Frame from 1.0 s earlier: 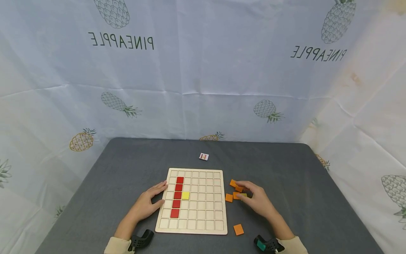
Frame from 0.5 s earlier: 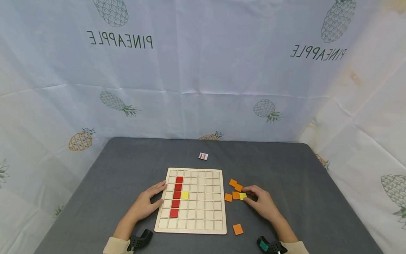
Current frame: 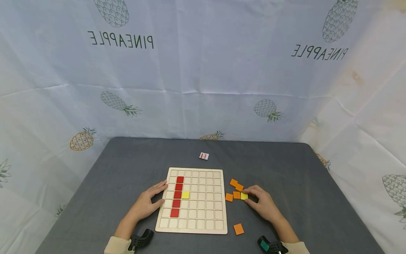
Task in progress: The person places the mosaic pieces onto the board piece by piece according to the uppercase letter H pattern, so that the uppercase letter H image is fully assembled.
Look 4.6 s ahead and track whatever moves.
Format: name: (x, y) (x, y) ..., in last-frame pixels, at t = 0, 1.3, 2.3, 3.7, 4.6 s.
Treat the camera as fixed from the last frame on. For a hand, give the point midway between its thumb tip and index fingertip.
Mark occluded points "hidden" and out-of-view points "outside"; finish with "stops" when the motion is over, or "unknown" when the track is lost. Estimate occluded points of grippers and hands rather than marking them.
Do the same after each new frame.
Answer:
yellow square tile: (244, 196) (200, 193) (193, 195) stops
orange square tile: (234, 183) (234, 183) (234, 183) (234, 183) (222, 181)
right hand: (244, 199) (199, 196) (193, 197) (232, 185) (220, 183)

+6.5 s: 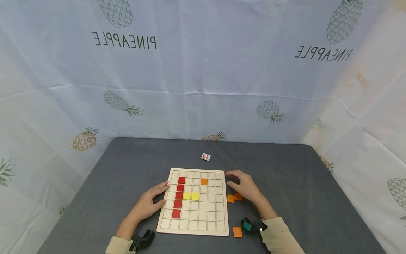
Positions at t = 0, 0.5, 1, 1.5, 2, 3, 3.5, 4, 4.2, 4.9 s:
orange square tile: (242, 189) (242, 189) (244, 189) (235, 186) (217, 186) (204, 189) stops
right hand: (227, 181) (241, 192) (242, 192) (233, 189) (214, 189) (201, 191) (212, 186) (233, 191) (236, 196) (236, 199)

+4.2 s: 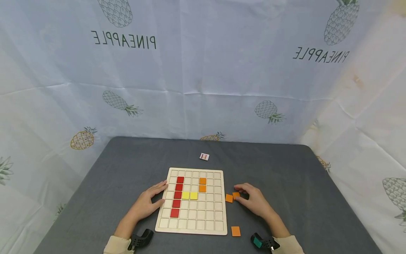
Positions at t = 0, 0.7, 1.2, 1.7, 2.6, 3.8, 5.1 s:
orange square tile: (236, 195) (237, 196) (234, 193) (217, 194) (202, 196) stops
orange square tile: (229, 198) (229, 198) (229, 198) (229, 198) (229, 198) (229, 198) (215, 202)
right hand: (234, 195) (235, 199) (232, 196) (215, 196) (200, 199) (228, 200) (213, 205)

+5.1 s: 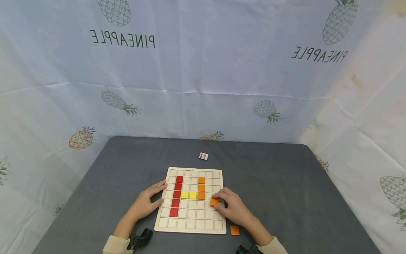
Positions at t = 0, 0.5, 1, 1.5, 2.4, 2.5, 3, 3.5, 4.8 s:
orange square tile: (214, 202) (202, 204) stops
orange square tile: (235, 230) (235, 230) (235, 230) (235, 230) (235, 230) (235, 230) (236, 229) (221, 217) (200, 213)
right hand: (212, 204) (200, 207) (199, 207) (211, 205) (236, 233) (236, 234) (237, 233) (221, 221) (202, 216)

